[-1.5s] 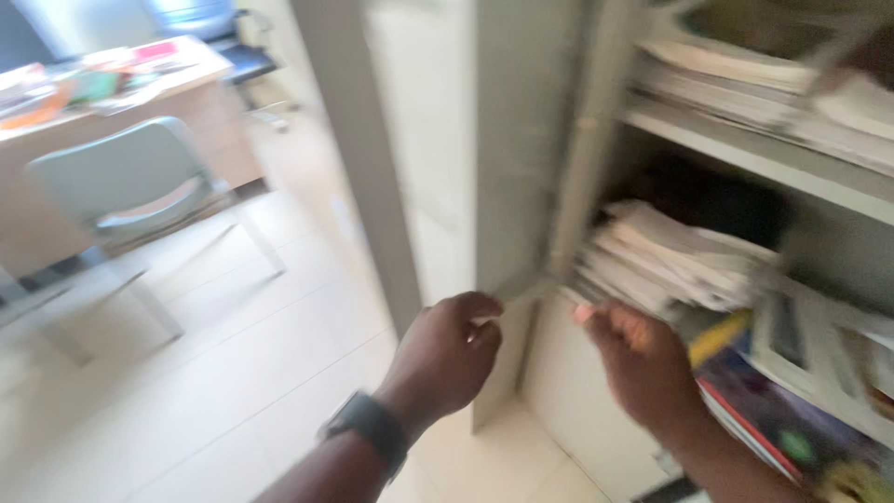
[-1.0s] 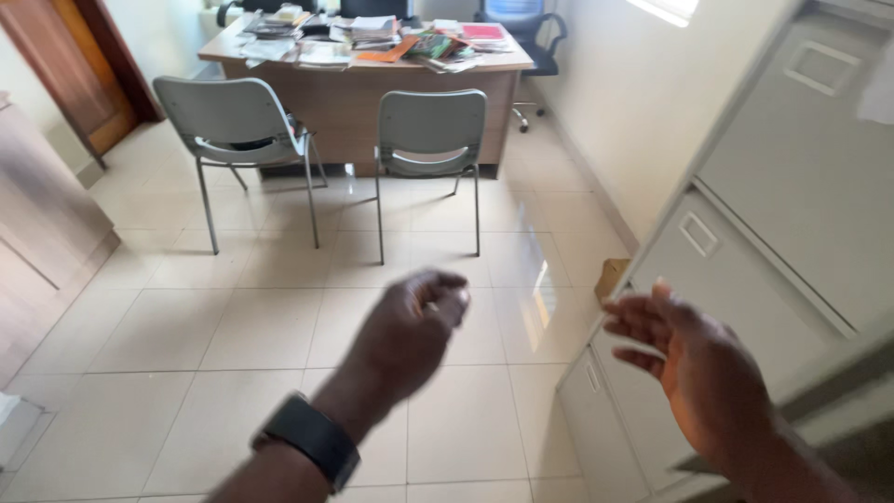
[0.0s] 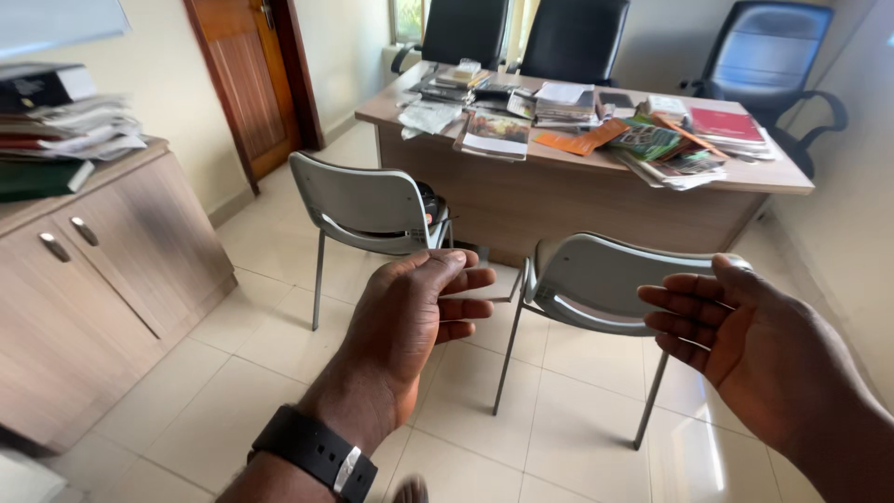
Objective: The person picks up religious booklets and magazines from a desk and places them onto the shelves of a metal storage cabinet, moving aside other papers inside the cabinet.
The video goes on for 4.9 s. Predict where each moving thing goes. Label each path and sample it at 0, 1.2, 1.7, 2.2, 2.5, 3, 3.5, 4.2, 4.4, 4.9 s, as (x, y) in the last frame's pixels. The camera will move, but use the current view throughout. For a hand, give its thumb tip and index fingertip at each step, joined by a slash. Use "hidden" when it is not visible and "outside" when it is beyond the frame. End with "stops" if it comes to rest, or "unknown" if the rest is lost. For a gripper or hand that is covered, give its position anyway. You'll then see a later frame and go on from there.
Come, Follow Me booklet with yellow painting cover: (496, 136) (496, 136) (484, 158) (497, 172) (507, 154) (566, 146) (517, 301) hidden hidden hidden
left hand: (458, 247)/(479, 267) (473, 138)/(474, 147) (460, 167)/(448, 171) (472, 164)/(459, 171) (482, 128)/(486, 138) (520, 111)/(522, 121) (489, 170)/(502, 202) unknown
right hand: (728, 257)/(678, 284) (508, 142)/(508, 152) (499, 170)/(510, 185) (518, 178)/(522, 194) (528, 162)/(524, 178) (582, 128)/(589, 149) (484, 307)/(497, 343) unknown

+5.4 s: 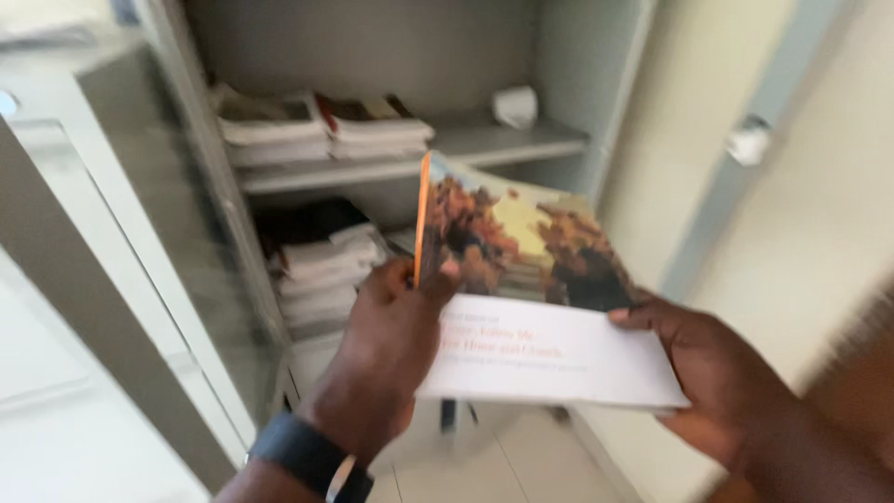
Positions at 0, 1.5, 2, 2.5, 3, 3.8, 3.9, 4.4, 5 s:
Come, Follow Me booklet with yellow painting cover: (538, 286) (370, 118) (363, 126) stops
gray metal cabinet door with glass pane and lock: (698, 140) (698, 140) (698, 140) (698, 140) (698, 140) (718, 162) (722, 160) (606, 111) (546, 104)
left hand: (452, 260)/(454, 284) (359, 136)/(352, 136) (359, 142)/(342, 128) (385, 139)/(377, 120) (523, 173)/(526, 179) (789, 110)/(751, 107) (832, 88)/(791, 88) (618, 116)/(592, 105) (493, 99)/(489, 94)
right hand: (625, 315)/(590, 311) (401, 127)/(406, 133) (404, 123)/(404, 135) (422, 119)/(419, 117) (623, 200)/(619, 219) (791, 159)/(781, 167) (794, 130)/(780, 146) (646, 166)/(624, 161) (593, 194)/(583, 201)

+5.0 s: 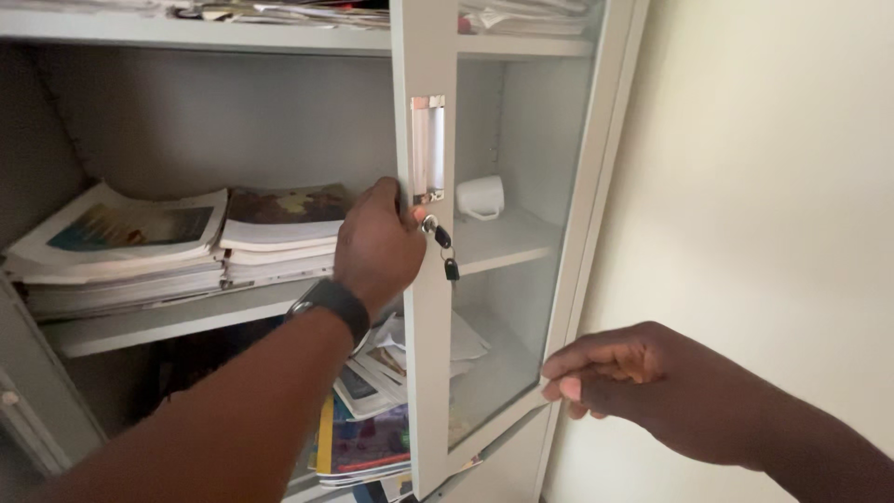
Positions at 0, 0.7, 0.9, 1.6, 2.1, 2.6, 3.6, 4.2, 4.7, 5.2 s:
gray metal cabinet door with glass pane and lock: (496, 210) (483, 211) (475, 206) (538, 223) (724, 272) (629, 359) hidden hidden hidden hidden
left hand: (408, 216)/(403, 207) (395, 205)/(387, 202) (388, 195)/(376, 197) (501, 243)/(482, 244) (597, 360)/(590, 355) (436, 362)/(435, 377) unknown
right hand: (563, 391)/(549, 387) (617, 413)/(593, 407) (626, 422)/(604, 422) (532, 282)/(524, 269) (803, 256)/(844, 276) (651, 297)/(651, 293) unknown

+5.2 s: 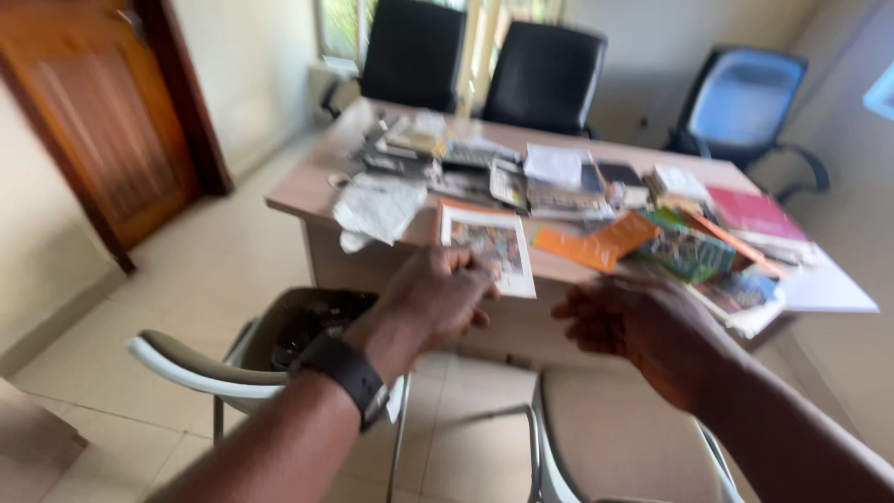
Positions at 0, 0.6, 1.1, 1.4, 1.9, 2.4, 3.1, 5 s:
white Liahona magazine: (486, 247) (486, 247) (508, 288) (507, 289) (555, 268) (551, 251) (555, 240) (555, 240)
Come, Follow Me booklet with orange cover: hidden hidden hidden hidden (479, 295) (488, 297) (474, 288) (494, 272)
left hand: (497, 275)/(494, 300) (474, 293)/(464, 296) (456, 307)/(438, 307) (460, 293)/(440, 304) (450, 289)/(442, 292) (454, 275)/(452, 281) (450, 271)/(448, 285) (481, 243)/(479, 260)
right hand: (600, 299)/(579, 317) (535, 297)/(546, 304) (526, 306)/(550, 297) (530, 315)/(550, 308) (582, 282)/(596, 278) (527, 277)/(530, 295) (509, 299)/(515, 310) (534, 316)/(550, 332)

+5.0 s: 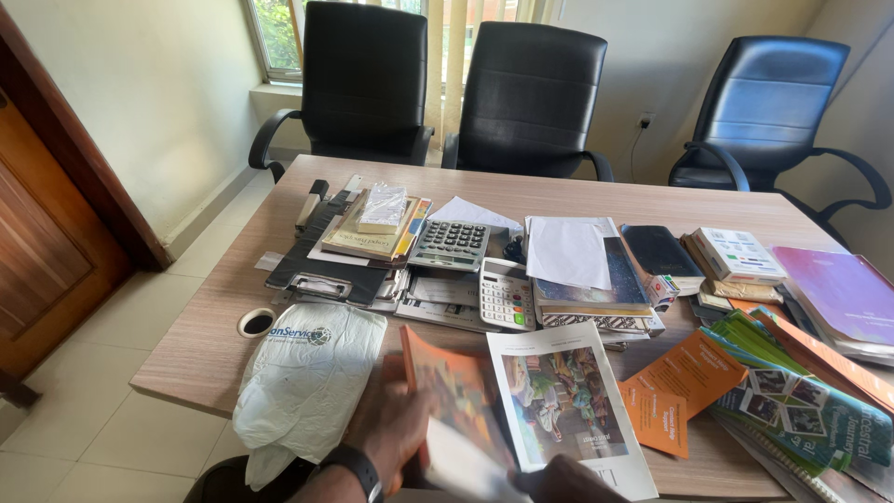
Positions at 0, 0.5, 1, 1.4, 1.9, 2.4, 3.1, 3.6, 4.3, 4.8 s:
Come, Follow Me booklet with orange cover: (458, 416) (534, 376) hidden hidden hidden hidden hidden hidden hidden hidden
left hand: (432, 390)/(432, 412) (495, 320)/(491, 311) outside unknown
right hand: (525, 479)/(551, 494) (609, 384)/(585, 402) outside unknown

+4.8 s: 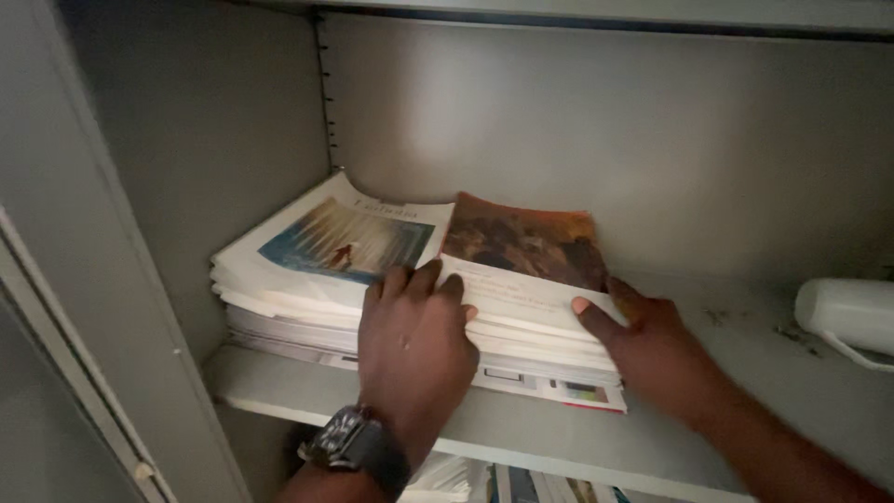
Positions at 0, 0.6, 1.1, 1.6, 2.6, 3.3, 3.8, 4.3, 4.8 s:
Come, Follow Me booklet with orange cover: (524, 265) (534, 264) (547, 356) outside hidden hidden hidden hidden hidden
left hand: (464, 313)/(459, 290) (482, 323)/(469, 280) (504, 456)/(474, 376) outside unknown
right hand: (577, 300)/(610, 290) (595, 295)/(612, 285) (621, 356)/(643, 331) outside unknown

